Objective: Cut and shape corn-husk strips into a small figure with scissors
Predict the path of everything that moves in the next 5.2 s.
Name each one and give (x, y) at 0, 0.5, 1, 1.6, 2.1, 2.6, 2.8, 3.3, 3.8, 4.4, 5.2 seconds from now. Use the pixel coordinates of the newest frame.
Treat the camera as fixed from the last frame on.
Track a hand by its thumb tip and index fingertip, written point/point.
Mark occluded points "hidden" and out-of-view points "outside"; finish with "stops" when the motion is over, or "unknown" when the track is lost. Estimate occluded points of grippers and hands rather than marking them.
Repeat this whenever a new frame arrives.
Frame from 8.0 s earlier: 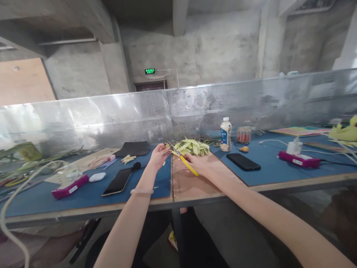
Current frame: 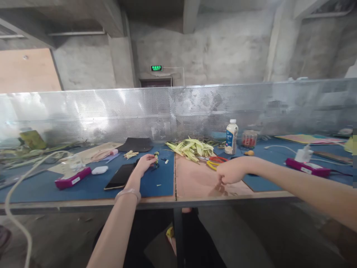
red and yellow handled scissors: (213, 162) (213, 162) (213, 162) (213, 162) (213, 162) (214, 163) (214, 161) (213, 153) (212, 156) (211, 159) (211, 154)

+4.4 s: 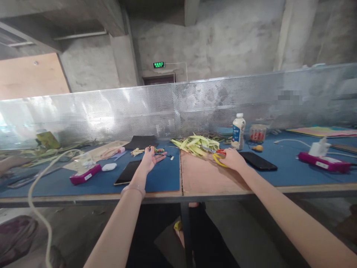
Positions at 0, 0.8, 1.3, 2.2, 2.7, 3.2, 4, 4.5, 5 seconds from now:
red and yellow handled scissors: (216, 155) (216, 150) (215, 149) (173, 155) (173, 154) (174, 154) (174, 155) (174, 155) (177, 152)
left hand: (156, 146)/(154, 148) (158, 145)/(155, 148) (159, 146)/(159, 147) (159, 147)/(161, 146) stops
right hand: (220, 158)/(223, 156) (219, 155)/(223, 152) (217, 154)/(220, 150) (168, 150)/(169, 151) (168, 151)/(169, 152) (169, 152)/(170, 153) (169, 153)/(169, 153) (169, 152)/(169, 153) (171, 149)/(170, 151)

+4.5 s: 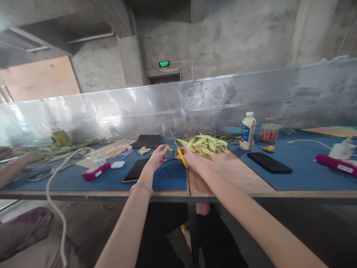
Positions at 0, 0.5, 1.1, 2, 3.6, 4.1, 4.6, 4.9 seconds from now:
red and yellow handled scissors: (181, 154) (184, 151) (184, 149) (187, 148) (170, 155) (183, 147) (183, 150) (181, 151)
small corn-husk figure: (169, 149) (169, 149) (168, 149) (170, 151) (162, 151) (166, 148) stops
left hand: (167, 148)/(169, 147) (167, 147)/(169, 147) (167, 147)/(169, 146) (168, 148)/(170, 149) (165, 147)/(166, 146) (164, 145)/(166, 145) (160, 143)/(163, 144) (160, 143)/(161, 143)
right hand: (176, 151)/(176, 152) (178, 148)/(177, 151) (178, 148)/(177, 150) (179, 148)/(178, 151) (173, 157)/(176, 153) (185, 151)/(190, 146) (184, 154)/(189, 148) (183, 155)/(187, 149)

